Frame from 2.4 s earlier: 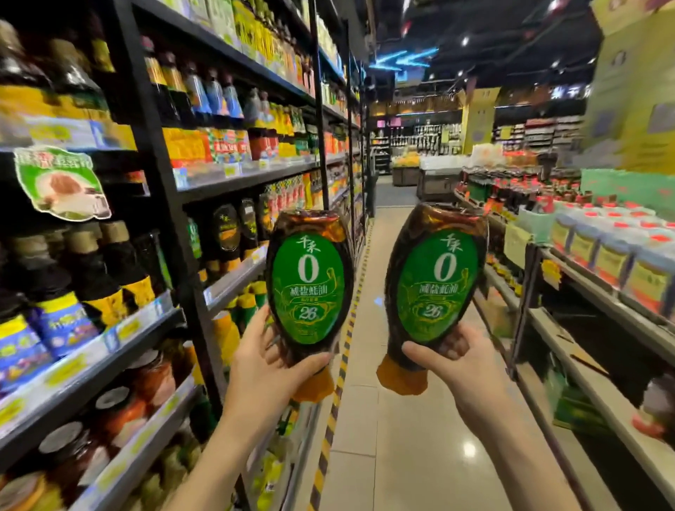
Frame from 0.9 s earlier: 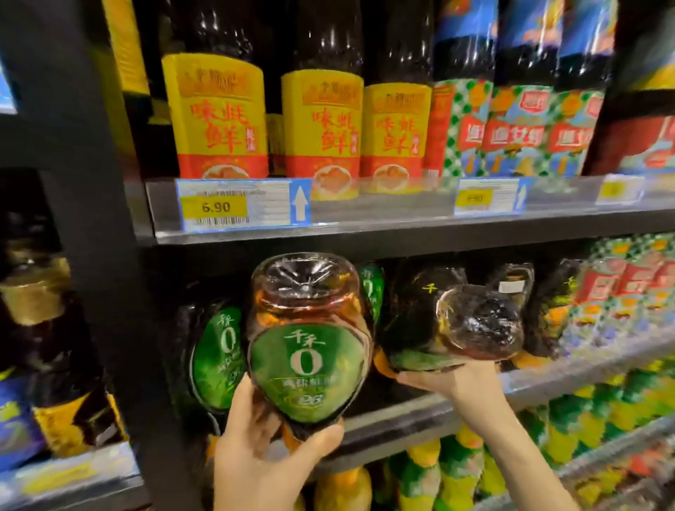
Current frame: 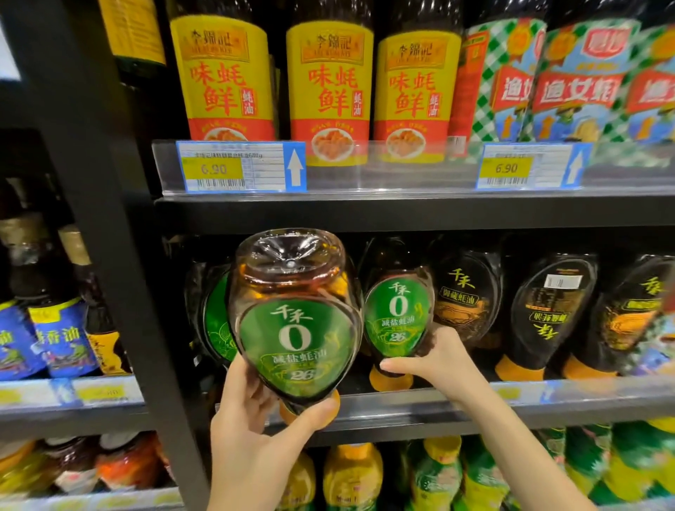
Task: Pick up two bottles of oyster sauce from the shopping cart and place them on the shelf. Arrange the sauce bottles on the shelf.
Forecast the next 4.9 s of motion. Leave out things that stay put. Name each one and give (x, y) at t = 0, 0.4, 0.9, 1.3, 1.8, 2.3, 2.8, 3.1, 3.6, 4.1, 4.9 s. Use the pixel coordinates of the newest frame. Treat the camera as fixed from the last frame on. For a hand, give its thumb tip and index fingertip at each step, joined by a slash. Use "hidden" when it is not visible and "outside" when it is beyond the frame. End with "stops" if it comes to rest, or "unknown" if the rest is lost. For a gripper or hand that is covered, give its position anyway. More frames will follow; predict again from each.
green-label oyster sauce bottle with orange cap: (296, 327) (290, 326) (294, 321) (325, 313) (326, 326) (315, 325) (316, 327) (317, 324) (324, 314) (321, 311) (319, 317)
left hand: (360, 422)/(287, 333) (346, 419)/(280, 332) (341, 407)/(280, 326) (346, 386)/(305, 316) (347, 380)/(303, 318) (343, 375)/(292, 331) (341, 380)/(268, 308) (342, 379)/(284, 308) (345, 358)/(290, 295) (340, 352)/(288, 290) (318, 417)/(280, 327)
right hand: (380, 367)/(388, 333) (378, 356)/(388, 322) (394, 352)/(414, 309) (349, 320)/(356, 234) (333, 320)/(335, 282) (316, 305)/(328, 237) (393, 339)/(434, 288) (367, 367)/(439, 287) (370, 357)/(445, 282) (371, 354)/(439, 280) (378, 398)/(419, 318)

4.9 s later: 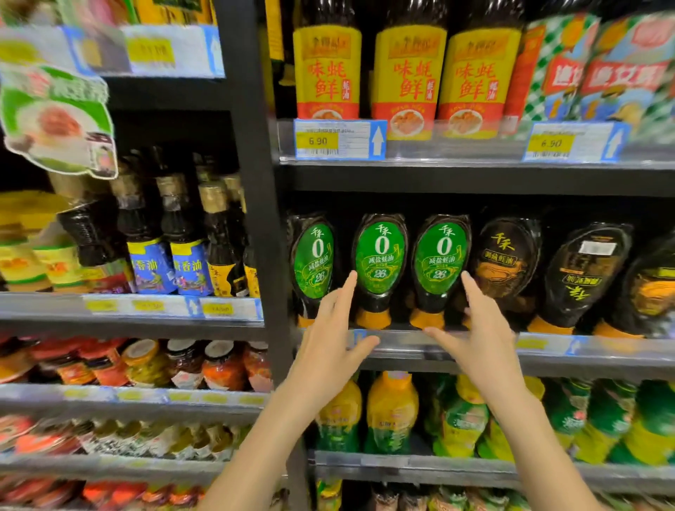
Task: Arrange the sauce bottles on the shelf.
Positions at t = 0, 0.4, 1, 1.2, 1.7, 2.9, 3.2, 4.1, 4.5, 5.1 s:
left hand: (381, 333)/(354, 266) (189, 445)/(192, 359) outside outside outside outside/(1, 210) outside outside outside outside
right hand: (425, 331)/(463, 271) (271, 409)/(305, 333) outside outside (25, 272)/(16, 201) (56, 282)/(49, 212) outside outside outside outside

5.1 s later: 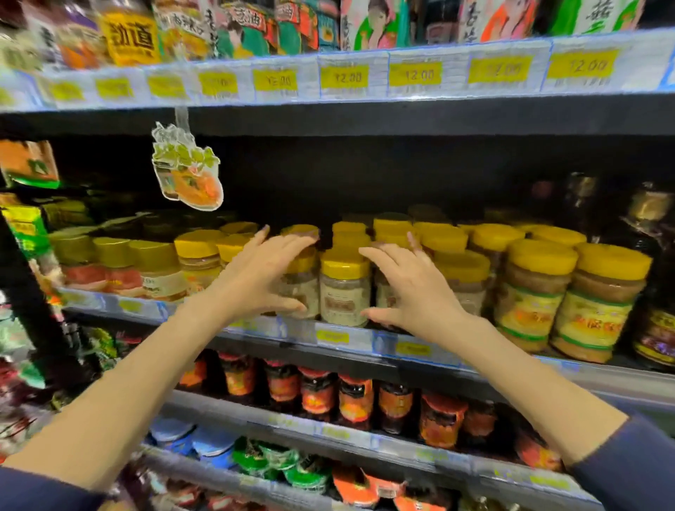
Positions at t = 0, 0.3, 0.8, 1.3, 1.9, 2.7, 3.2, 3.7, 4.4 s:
left hand: (311, 305)/(319, 231) (278, 307)/(294, 240) (273, 324)/(285, 266) (282, 308)/(299, 247) (183, 303)/(197, 242) (208, 278)/(216, 223) (102, 286)/(120, 223) (116, 283)/(129, 227) (130, 280)/(140, 223)
right hand: (368, 313)/(367, 248) (351, 323)/(352, 262) (355, 324)/(360, 267) (337, 309)/(345, 253) (252, 314)/(257, 245) (260, 304)/(270, 241) (160, 296)/(157, 232) (172, 302)/(167, 242) (182, 292)/(180, 240)

